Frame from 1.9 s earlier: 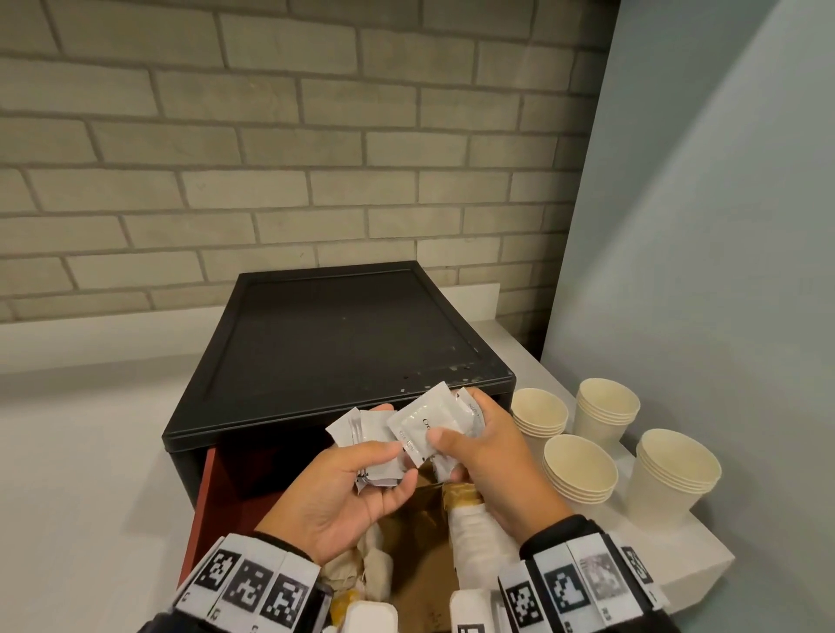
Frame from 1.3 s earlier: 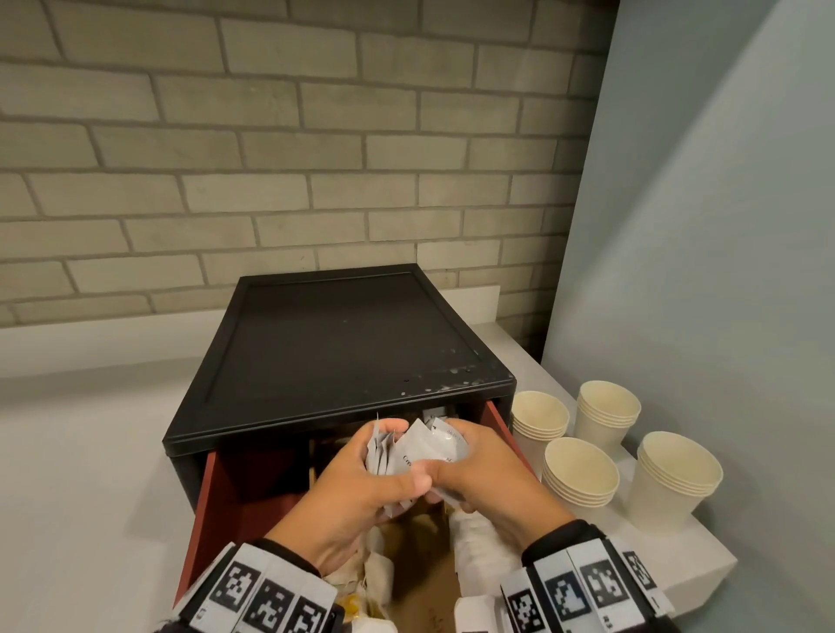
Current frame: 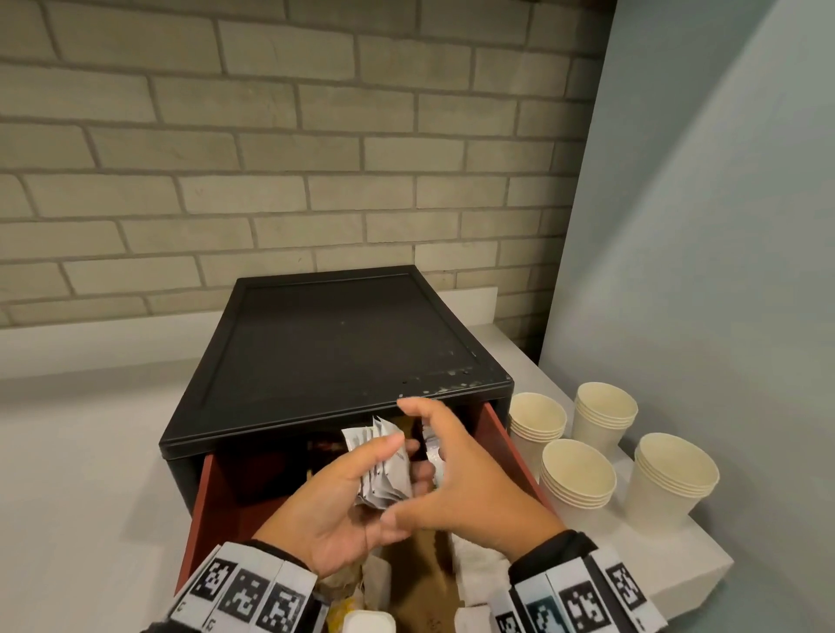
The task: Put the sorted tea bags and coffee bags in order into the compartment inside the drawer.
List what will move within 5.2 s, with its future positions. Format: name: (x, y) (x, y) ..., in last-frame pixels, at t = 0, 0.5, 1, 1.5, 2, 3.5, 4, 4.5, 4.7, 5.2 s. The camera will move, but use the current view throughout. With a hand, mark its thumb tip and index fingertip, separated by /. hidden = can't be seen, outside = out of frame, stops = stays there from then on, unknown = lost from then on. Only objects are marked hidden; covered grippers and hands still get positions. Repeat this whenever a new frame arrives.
bunch of white sachets: (382, 463) (409, 490) (431, 451) (453, 454) (453, 452) hidden hidden (448, 452) (445, 454) (454, 450)
red plastic drawer: (378, 548) (378, 548) (378, 548) (368, 535) (365, 534) (370, 522) (369, 526) (372, 528) (376, 533) (378, 536)
left hand: (405, 441)/(431, 448) (422, 501)/(431, 492) (437, 457)/(427, 451) (452, 474)/(430, 457) (445, 468)/(429, 454) unknown
right hand: (380, 514)/(389, 399) (410, 508)/(377, 434) (480, 426)/(480, 391) (488, 447)/(487, 436) (479, 443)/(486, 431) stops

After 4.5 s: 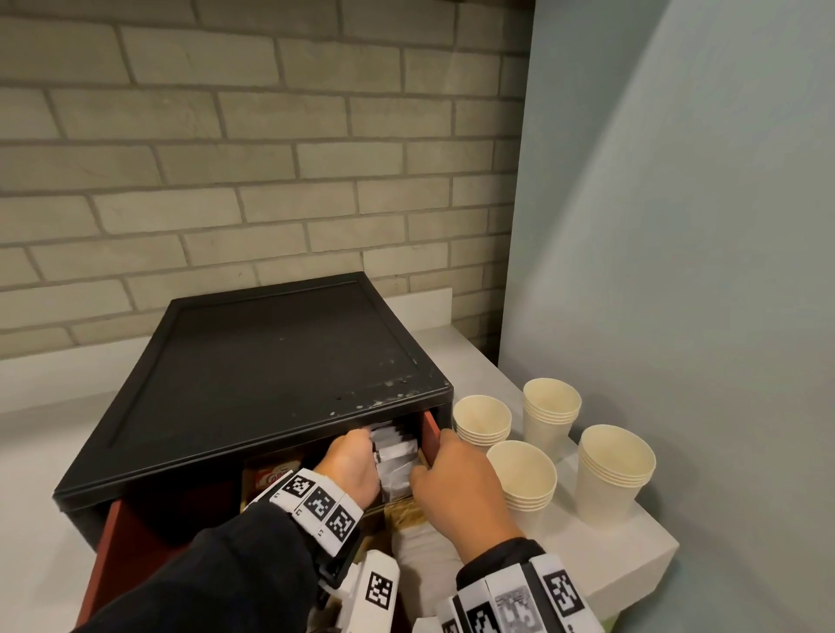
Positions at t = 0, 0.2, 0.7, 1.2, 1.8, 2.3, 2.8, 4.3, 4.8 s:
bunch of white sachets: (395, 465) (393, 467) (401, 462) (399, 456) (395, 465) (397, 464) (393, 464) (322, 483) (322, 483)
red plastic drawer: (300, 561) (306, 565) (310, 568) (311, 567) (301, 557) (301, 559) (304, 563) outside outside
left hand: (376, 438)/(387, 431) (371, 432)/(385, 429) (407, 487)/(399, 465) (400, 480)/(391, 476) (398, 436)/(387, 442) (388, 425)/(388, 431) (363, 427)/(376, 424) (301, 538)/(285, 515) (296, 519)/(286, 509)
right hand: (418, 455)/(428, 435) (423, 452)/(427, 436) (421, 457)/(426, 438) (421, 454)/(427, 434) (421, 457)/(426, 439) (420, 455)/(427, 432) (419, 455)/(426, 434) (448, 460)/(441, 452) (446, 457)/(441, 450)

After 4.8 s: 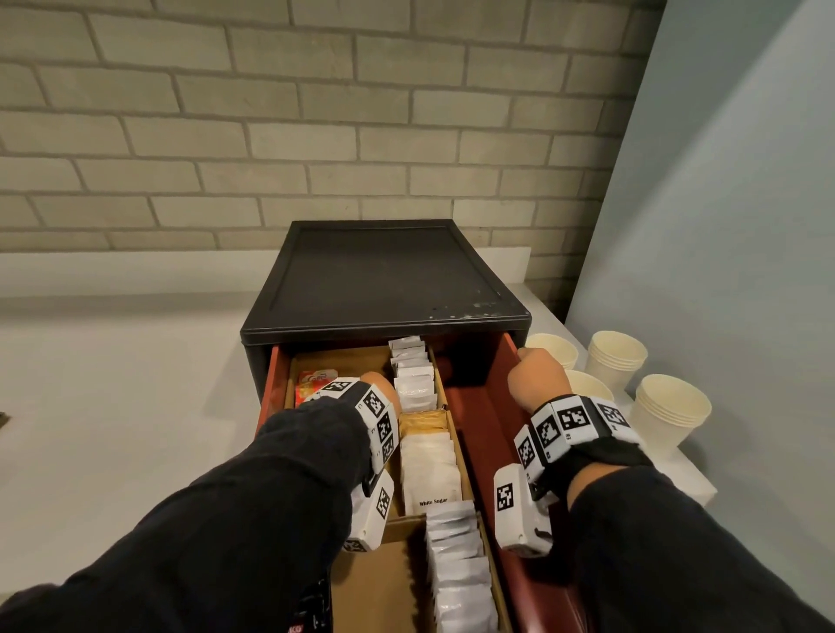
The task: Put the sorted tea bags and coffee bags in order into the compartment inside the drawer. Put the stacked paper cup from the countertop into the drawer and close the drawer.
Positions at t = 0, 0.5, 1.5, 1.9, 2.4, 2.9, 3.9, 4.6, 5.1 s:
stack of paper cups: (590, 388) (590, 388) (597, 354) (513, 334) (487, 376) (482, 383) (477, 348) stops
stack of paper cups: (553, 350) (553, 350) (553, 350) (553, 350) (546, 368) (552, 378) (538, 311) (487, 418) (482, 400)
red plastic drawer: (404, 489) (394, 470) stops
left hand: (387, 398)/(377, 392) (408, 388)/(403, 395) (576, 359)/(552, 319) (545, 332)/(533, 299) (515, 397)/(482, 348) (493, 399)/(466, 356) (587, 343)/(566, 283) (500, 448)/(480, 391) (475, 418)/(461, 386)
right hand: (518, 369)/(512, 367) (569, 319)/(564, 322) (584, 371)/(592, 320) (591, 373)/(583, 364) (528, 391)/(548, 360) (531, 394)/(542, 360) (543, 336)/(539, 286) (639, 436)/(687, 402) (628, 424)/(659, 391)

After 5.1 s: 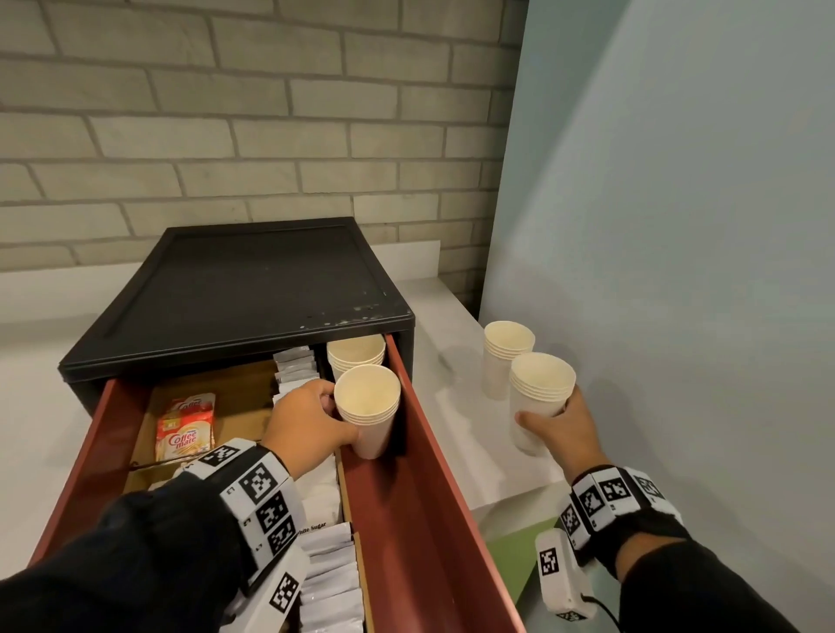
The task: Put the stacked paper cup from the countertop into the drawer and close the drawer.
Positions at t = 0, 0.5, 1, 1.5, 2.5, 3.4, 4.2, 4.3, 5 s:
stack of paper cups: (538, 401) (436, 335) (379, 440) (387, 465) (379, 463) stops
stack of paper cups: (505, 356) (505, 356) (505, 356) (506, 354) (486, 331) (398, 569) outside stops
red plastic drawer: (267, 496) (267, 496) (267, 496) (267, 496) (267, 496) (267, 496) (284, 519) (285, 522) (297, 506)
left hand: (358, 430)/(344, 397) (400, 373)/(372, 312) (402, 489)/(406, 397) (382, 509)/(378, 434) (354, 449)/(349, 408) (404, 628)/(417, 502) (346, 588)/(360, 502) (334, 593)/(344, 499) outside/(118, 607)
right hand: (516, 414)/(544, 377) (423, 376)/(421, 301) (517, 362)/(528, 350) (480, 372)/(515, 350) (477, 365)/(468, 294) (422, 594)/(425, 522) outside/(446, 573) outside/(430, 564) outside/(439, 560)

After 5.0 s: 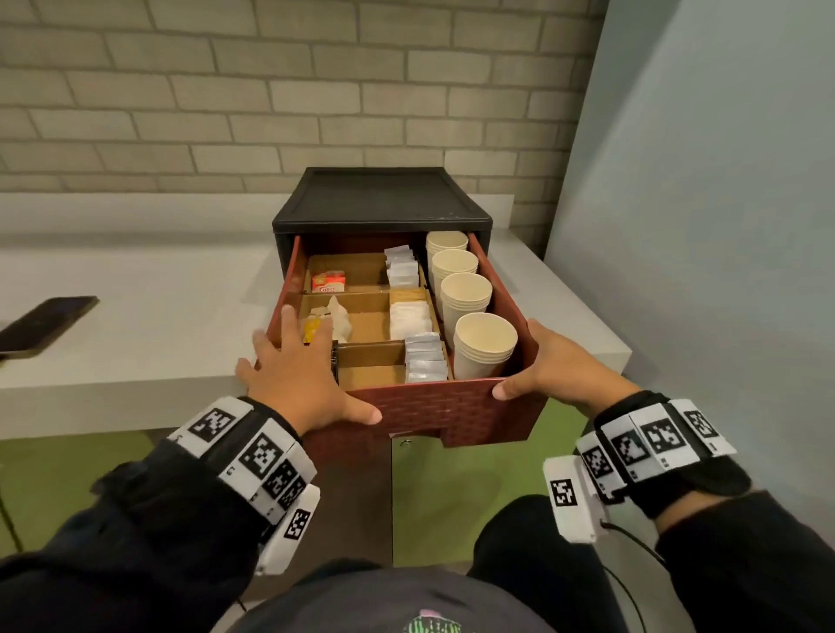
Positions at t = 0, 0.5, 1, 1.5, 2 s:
red plastic drawer: (398, 342) (395, 325) (395, 312) (397, 303) (400, 294)
left hand: (382, 419)/(328, 315) (376, 374)/(324, 282) (372, 317)/(330, 246) (370, 281)/(333, 216) (366, 253)/(322, 201)
right hand: (487, 399)/(500, 334) (477, 358)/(489, 307) (452, 297)/(469, 266) (449, 273)/(479, 223) (446, 250)/(459, 206)

